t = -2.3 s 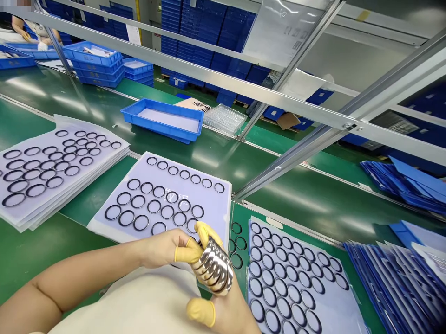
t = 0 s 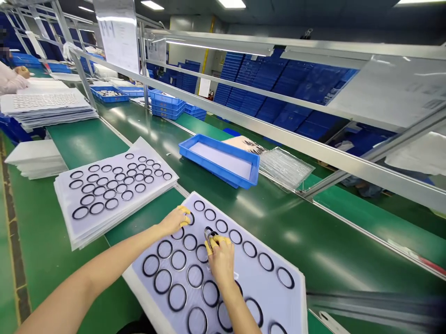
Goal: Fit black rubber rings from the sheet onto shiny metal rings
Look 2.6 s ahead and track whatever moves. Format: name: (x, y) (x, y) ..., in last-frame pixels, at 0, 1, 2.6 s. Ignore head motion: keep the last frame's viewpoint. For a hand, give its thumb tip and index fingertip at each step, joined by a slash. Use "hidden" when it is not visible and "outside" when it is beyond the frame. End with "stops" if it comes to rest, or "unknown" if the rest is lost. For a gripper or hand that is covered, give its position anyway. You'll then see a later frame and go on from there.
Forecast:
stack of shiny metal rings: (210, 237) (230, 248) (221, 225)
small bunch of shiny metal rings: (188, 219) (200, 227) (199, 204)
left hand: (188, 222)/(191, 225) (202, 236)/(205, 236) (205, 207)/(204, 205)
right hand: (207, 241)/(205, 241) (222, 246)/(223, 248) (218, 227)/(217, 226)

